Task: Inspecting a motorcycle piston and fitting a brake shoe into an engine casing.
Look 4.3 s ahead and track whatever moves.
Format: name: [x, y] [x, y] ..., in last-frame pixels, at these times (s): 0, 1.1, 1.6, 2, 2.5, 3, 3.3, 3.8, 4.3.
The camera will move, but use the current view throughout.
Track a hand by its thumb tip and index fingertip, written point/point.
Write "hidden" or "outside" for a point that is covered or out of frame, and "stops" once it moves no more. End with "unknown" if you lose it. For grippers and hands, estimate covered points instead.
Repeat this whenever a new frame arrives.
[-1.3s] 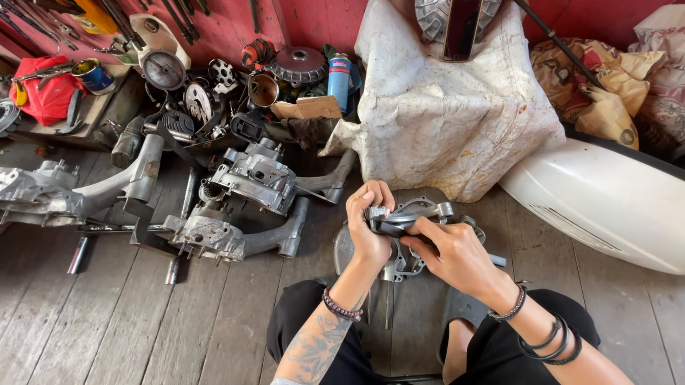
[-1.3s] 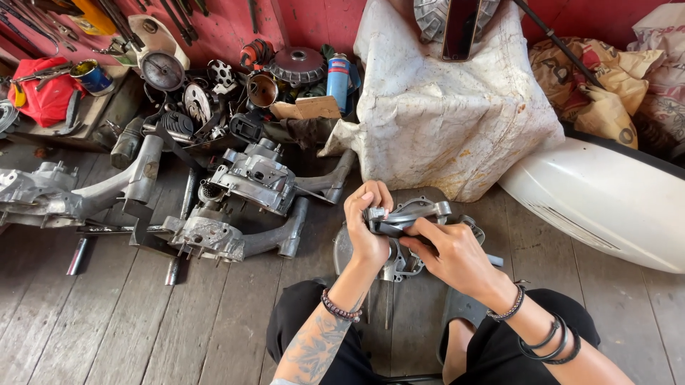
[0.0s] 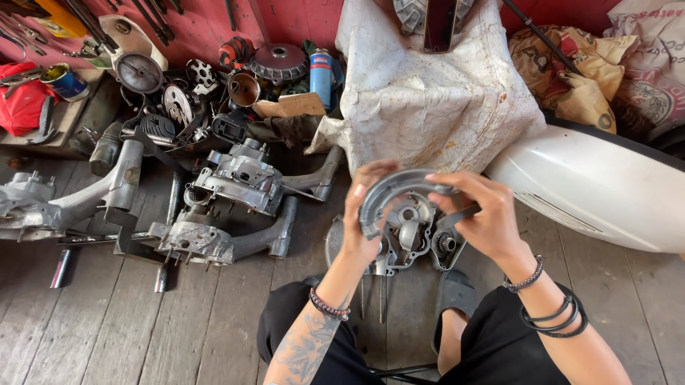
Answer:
curved metal brake shoe: [397, 185] [390, 195] [400, 199] [406, 207] [402, 202] [401, 202] [401, 205] [383, 200] [380, 202]
thin dark gray strip: [458, 216] [457, 187] [456, 192] [454, 202] [465, 192] [461, 206] [464, 200] [447, 195] [437, 196]
left hand: [362, 184]/[388, 164] [392, 228]/[402, 166] [413, 239]/[413, 175] [403, 225]/[427, 192] [393, 215]/[420, 176] [385, 213]/[418, 175] [386, 216]/[421, 176] [379, 232]/[407, 171] [373, 226]/[402, 176]
right hand: [428, 196]/[425, 178] [443, 193]/[442, 185] [438, 195]/[448, 185] [435, 208]/[444, 203] [444, 198]/[452, 192] [428, 207]/[435, 206] [433, 204]/[442, 199] [432, 195]/[443, 195] [423, 199]/[436, 197]

